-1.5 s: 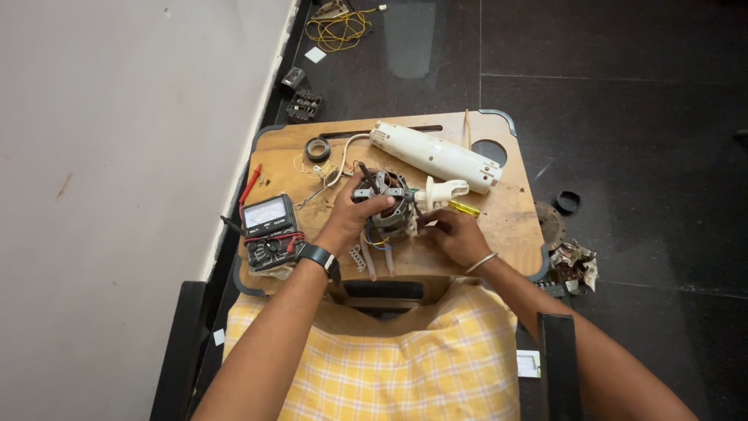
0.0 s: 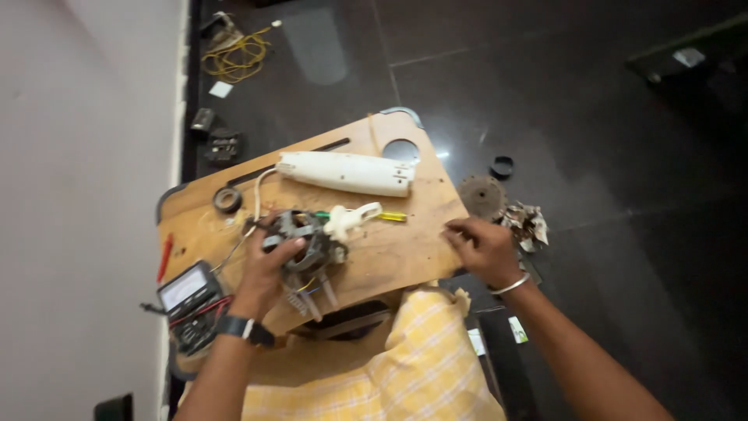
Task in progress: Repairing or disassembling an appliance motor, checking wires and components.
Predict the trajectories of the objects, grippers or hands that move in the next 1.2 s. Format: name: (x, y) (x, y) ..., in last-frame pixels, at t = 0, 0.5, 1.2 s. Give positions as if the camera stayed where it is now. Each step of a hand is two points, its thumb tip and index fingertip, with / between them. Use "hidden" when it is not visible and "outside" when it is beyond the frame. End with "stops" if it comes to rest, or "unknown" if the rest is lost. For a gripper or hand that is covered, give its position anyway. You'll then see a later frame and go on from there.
electric motor with white plastic bracket: (309, 240) (302, 231) (250, 258)
wooden lap table: (311, 228) (343, 199) (325, 201)
left hand: (299, 243)/(290, 214) (294, 238)/(282, 206) (242, 265)/(229, 240)
right hand: (444, 236)/(448, 226) (451, 209)/(448, 202) (419, 244)/(414, 233)

